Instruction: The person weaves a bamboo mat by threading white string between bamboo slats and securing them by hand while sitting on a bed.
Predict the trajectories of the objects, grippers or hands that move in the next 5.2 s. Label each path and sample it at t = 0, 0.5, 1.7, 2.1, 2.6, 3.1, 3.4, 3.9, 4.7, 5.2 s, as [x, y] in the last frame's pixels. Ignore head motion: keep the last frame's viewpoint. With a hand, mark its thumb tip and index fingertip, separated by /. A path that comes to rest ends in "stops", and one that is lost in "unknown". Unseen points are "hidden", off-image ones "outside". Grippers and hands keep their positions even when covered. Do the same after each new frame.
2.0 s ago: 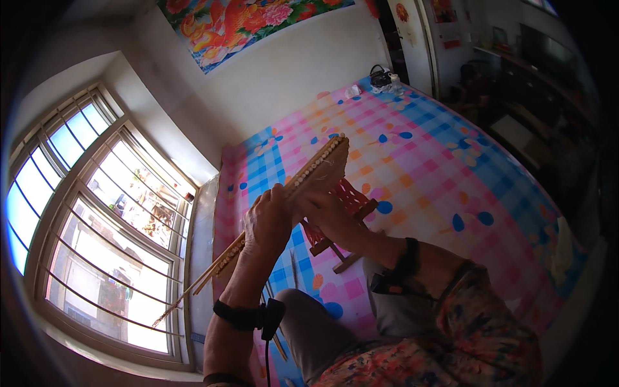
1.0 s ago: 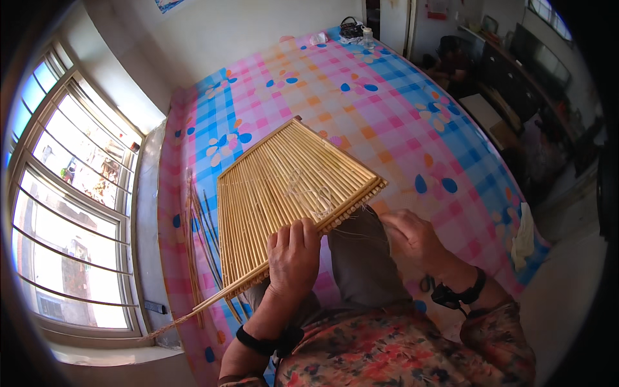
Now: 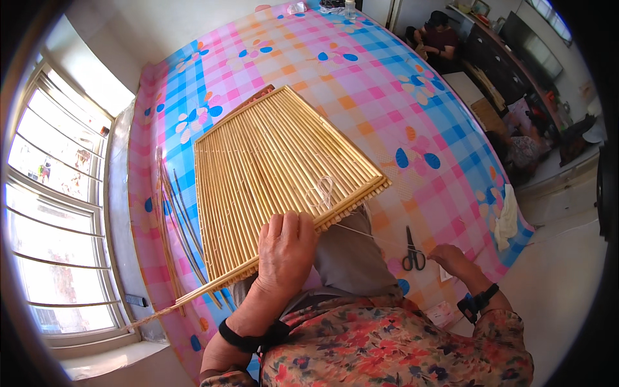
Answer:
woven bamboo slat mat: [271, 174] [272, 164] [273, 174] [276, 178] [276, 178] [272, 174] [278, 178] [284, 192] [281, 198] [287, 208]
white string with needle: [377, 239] [326, 196] [282, 216] [305, 215] [320, 223] [330, 256] [318, 253] [317, 258] [310, 269] [319, 300]
left hand: [312, 236]/[307, 220] [314, 204]/[309, 197] [229, 190]/[235, 179] [267, 227]/[270, 213] [287, 228]/[278, 229] [278, 236]/[278, 232] [283, 245]/[283, 239] [275, 254]/[280, 243] [274, 259]/[275, 244] [307, 314]/[310, 317]
right hand: [431, 254]/[427, 249] [344, 245]/[344, 224] [332, 259]/[322, 244] [379, 269]/[369, 265] [379, 280]/[369, 271] [410, 272]/[405, 267] [410, 261]/[398, 251] [364, 265]/[358, 249] [345, 298]/[334, 285] [344, 300]/[328, 287]

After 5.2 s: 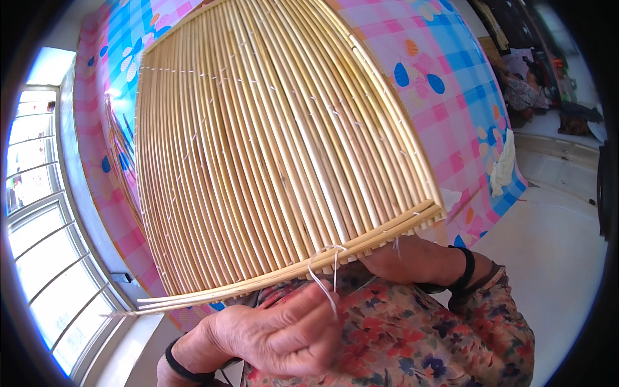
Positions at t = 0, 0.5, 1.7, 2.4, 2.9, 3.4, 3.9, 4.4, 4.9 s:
woven bamboo slat mat: [266, 140] [265, 135] [235, 35] [247, 22] [246, 1] [249, 4] [250, 20] [252, 23] [256, 80]
white string with needle: [324, 276] [304, 230] [341, 184] [371, 144] [305, 168] [356, 168] [341, 150] [317, 150] [359, 217]
left hand: [315, 309]/[319, 313] [299, 263]/[323, 248] [259, 129]/[275, 22] [253, 92]/outside [259, 67]/outside [266, 62]/[291, 1] [288, 95]/[291, 20] [287, 87]/[282, 21] [288, 193]/[272, 166]
right hand: [350, 259]/[329, 240] [339, 264]/[318, 250] [377, 253]/[371, 249] [450, 152]/[452, 112] [312, 161]/[299, 145] [377, 224]/[373, 217] [294, 294]/[300, 298] [277, 300]/[289, 302] [379, 236]/[378, 234]

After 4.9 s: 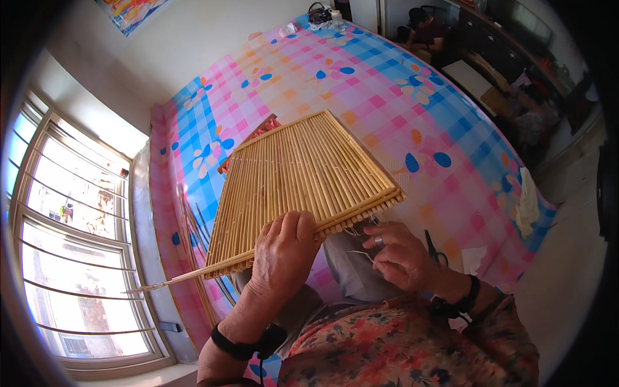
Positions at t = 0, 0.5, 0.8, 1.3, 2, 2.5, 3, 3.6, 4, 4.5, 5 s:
woven bamboo slat mat: [295, 179] [296, 202] [297, 214] [299, 222] [282, 213] [278, 201] [260, 206] [246, 211] [250, 207] stops
white string with needle: [363, 253] [335, 257] stops
left hand: [315, 239]/[303, 220] [312, 292]/[308, 271] [305, 300]/[311, 289] [303, 305]/[311, 294] [279, 306]/[273, 292] [270, 291]/[265, 275] [239, 305]/[222, 292] [232, 316]/[223, 313] [241, 300]/[248, 294] [236, 290]/[238, 280] [234, 286]/[238, 275]
right hand: [379, 266]/[377, 263] [415, 218]/[405, 217] [387, 211]/[387, 206] [388, 219]/[387, 204] [367, 196]/[361, 193] [395, 170]/[381, 174] [354, 243]/[338, 232] [340, 233]/[336, 230] [345, 229]/[343, 227] [342, 229]/[338, 226] [343, 226]/[339, 223]

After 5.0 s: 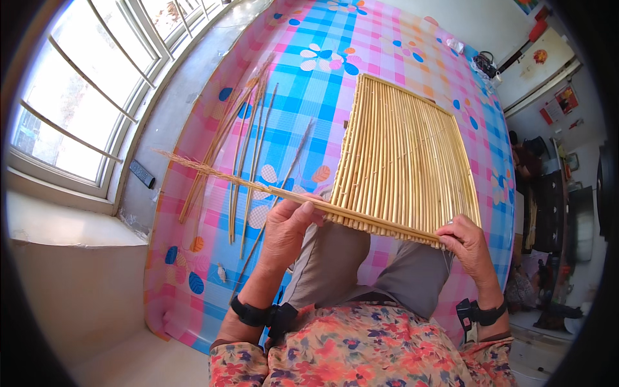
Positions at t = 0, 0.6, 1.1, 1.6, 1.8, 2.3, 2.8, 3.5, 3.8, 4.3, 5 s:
left hand: [306, 204]/[318, 196] [308, 203]/[321, 198] [310, 202]/[321, 197] [328, 219]/[328, 206] [330, 220]/[329, 207] [331, 216]/[331, 199] [331, 213]/[331, 201] [323, 209]/[327, 200] [318, 206]/[323, 199] [322, 207]/[328, 199] [314, 203]/[324, 196]
right hand: [442, 240]/[442, 236] [426, 234]/[427, 220] [354, 216]/[354, 208] [349, 219]/[356, 213] [348, 219]/[355, 212] [350, 216]/[355, 211] [345, 214]/[351, 209] stops

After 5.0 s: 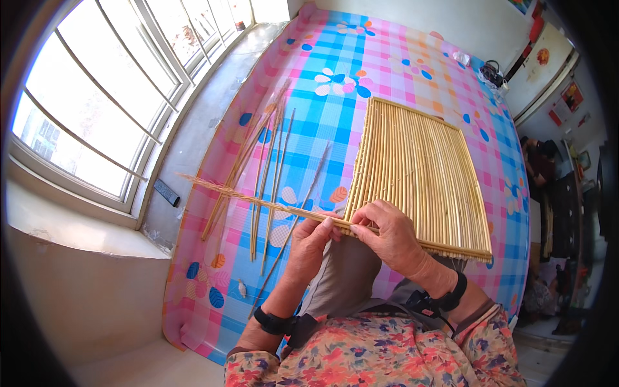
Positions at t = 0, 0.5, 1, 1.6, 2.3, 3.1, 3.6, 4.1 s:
woven bamboo slat mat: [418, 176] [419, 176] [418, 176] [417, 175] [424, 179] [434, 184] [435, 183] [467, 152]
white string with needle: hidden hidden hidden hidden hidden [456, 269] [441, 262] [489, 216]
left hand: [327, 220]/[336, 214] [320, 220]/[332, 214] [322, 220]/[332, 214] [322, 222]/[329, 215] [323, 231]/[329, 224] [401, 254]/[419, 238] [403, 249]/[429, 235] [453, 173]/[483, 160]
right hand: [354, 229]/[361, 225] [355, 229]/[361, 222] [355, 229]/[360, 223] [356, 231]/[360, 227] [369, 230]/[371, 212] [468, 258]/[471, 252] [434, 270]/[442, 258] [487, 245]/[489, 241]

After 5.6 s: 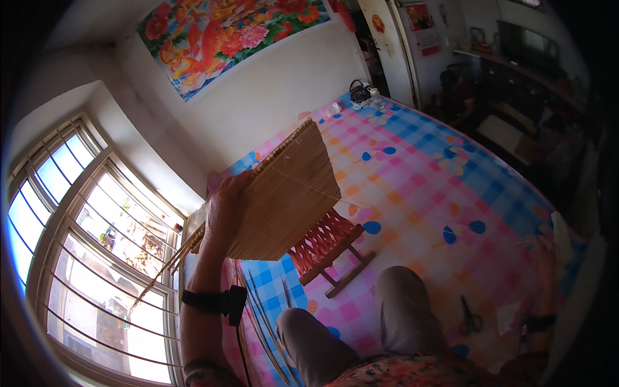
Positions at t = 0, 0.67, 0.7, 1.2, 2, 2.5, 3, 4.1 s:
woven bamboo slat mat: [280, 198] [337, 265] [336, 265] [332, 267] stops
white string with needle: [387, 213] [411, 307] [411, 307] [400, 306] [401, 334] [393, 306] [399, 297] [384, 313]
left hand: [244, 194]/[248, 176] [348, 318]/[352, 297] [348, 319]/[352, 297] [397, 347]/[405, 326] [353, 355]/[360, 343] [391, 337]/[392, 330] [395, 332]/[396, 327] [339, 320]/[348, 300]
right hand: [525, 244]/[524, 242] [413, 338]/[410, 333] [412, 339]/[410, 334] [417, 342]/[413, 334] [447, 319]/[447, 313] [418, 323]/[416, 320] [425, 299]/[428, 295] [417, 301]/[412, 295]

